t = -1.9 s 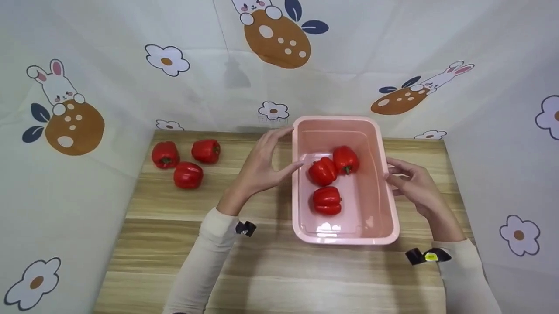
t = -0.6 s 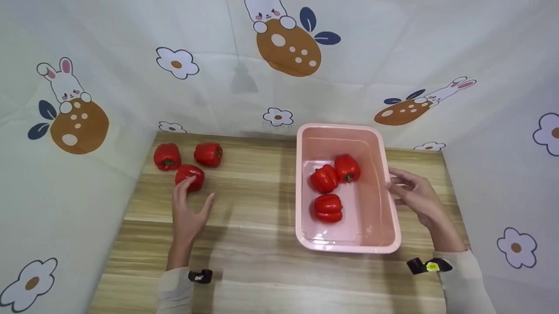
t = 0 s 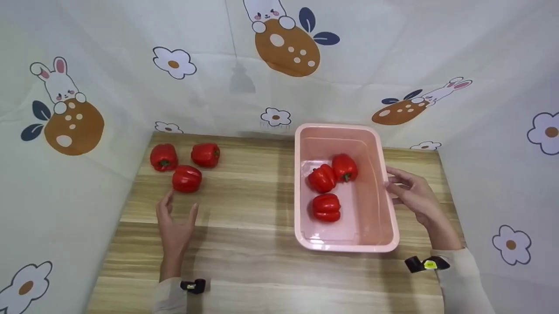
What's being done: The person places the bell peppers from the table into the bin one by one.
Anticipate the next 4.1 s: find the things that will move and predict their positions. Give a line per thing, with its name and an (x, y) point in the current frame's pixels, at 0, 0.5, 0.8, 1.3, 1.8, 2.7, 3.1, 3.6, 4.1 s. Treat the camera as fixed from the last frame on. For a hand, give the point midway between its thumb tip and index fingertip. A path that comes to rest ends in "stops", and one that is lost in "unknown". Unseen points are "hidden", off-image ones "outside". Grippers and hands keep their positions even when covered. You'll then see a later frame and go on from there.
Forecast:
red bell pepper: (186, 179) (186, 179) (186, 179) (186, 177) (187, 178) (185, 184) (183, 188) (187, 187) (197, 178)
left hand: (181, 201) (179, 198) (180, 191) (183, 182) (186, 175) (186, 181) (183, 187) (188, 185) (199, 175)

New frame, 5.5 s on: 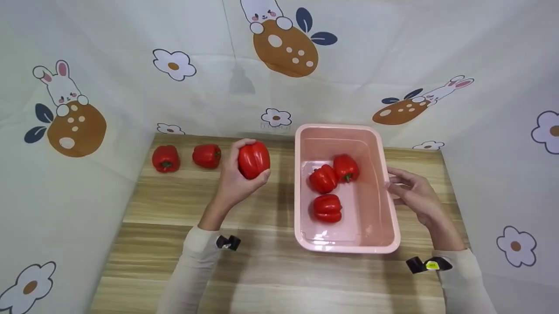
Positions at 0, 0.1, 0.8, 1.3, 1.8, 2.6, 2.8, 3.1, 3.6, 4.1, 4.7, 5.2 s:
red bell pepper: (254, 160) (257, 159) (281, 157) (302, 164) (315, 157) (335, 167) (335, 170) (317, 200) stops
left hand: (259, 158) (262, 158) (288, 156) (310, 164) (325, 159) (343, 173) (347, 173) (346, 161) (311, 156) (267, 157) (226, 165) (207, 178)

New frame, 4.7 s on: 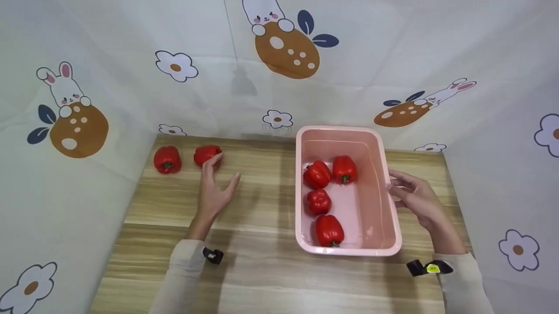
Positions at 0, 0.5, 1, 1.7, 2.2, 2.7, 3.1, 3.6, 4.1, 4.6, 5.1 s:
red bell pepper: (208, 156) (208, 156) (208, 156) (210, 154) (211, 154) (211, 158) (201, 168) (202, 172) (211, 166) (227, 157) (253, 150)
left hand: (227, 167) (208, 179) (206, 170) (208, 153) (212, 152) (210, 158) (200, 166) (202, 169) (213, 162) (231, 153) (258, 149)

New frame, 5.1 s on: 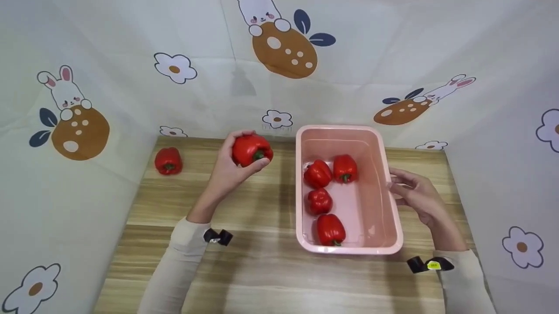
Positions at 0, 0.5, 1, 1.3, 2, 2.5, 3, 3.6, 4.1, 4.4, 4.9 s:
red bell pepper: (252, 150) (271, 141) (298, 137) (315, 142) (332, 157) (334, 163) (358, 228) stops
left hand: (257, 149) (276, 139) (304, 138) (323, 145) (337, 164) (341, 161) (329, 156) (275, 152) (231, 171) (206, 184) (185, 202)

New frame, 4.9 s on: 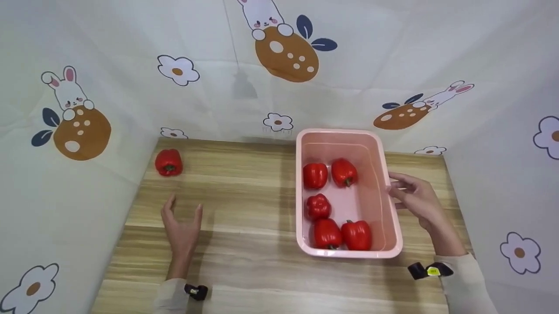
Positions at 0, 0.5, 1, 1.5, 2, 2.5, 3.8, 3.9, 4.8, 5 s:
red bell pepper: (169, 162) (169, 162) (169, 162) (170, 160) (169, 163) (171, 175) (174, 180) (175, 179) (192, 165) (199, 162)
left hand: (184, 203) (175, 198) (169, 180) (165, 163) (165, 164) (168, 175) (174, 178) (175, 177) (192, 162) (200, 159)

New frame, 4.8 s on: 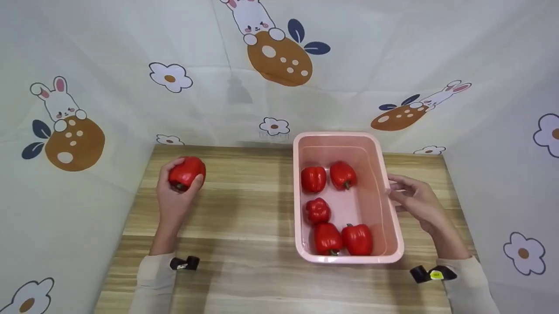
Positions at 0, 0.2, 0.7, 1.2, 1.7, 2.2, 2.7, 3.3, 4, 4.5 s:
red bell pepper: (187, 174) (194, 170) (210, 163) (227, 155) (248, 149) (267, 146) (291, 145) (321, 160) (344, 200) (344, 200)
left hand: (188, 170) (195, 167) (214, 162) (232, 156) (255, 151) (274, 147) (300, 150) (330, 164) (336, 161) (328, 166)

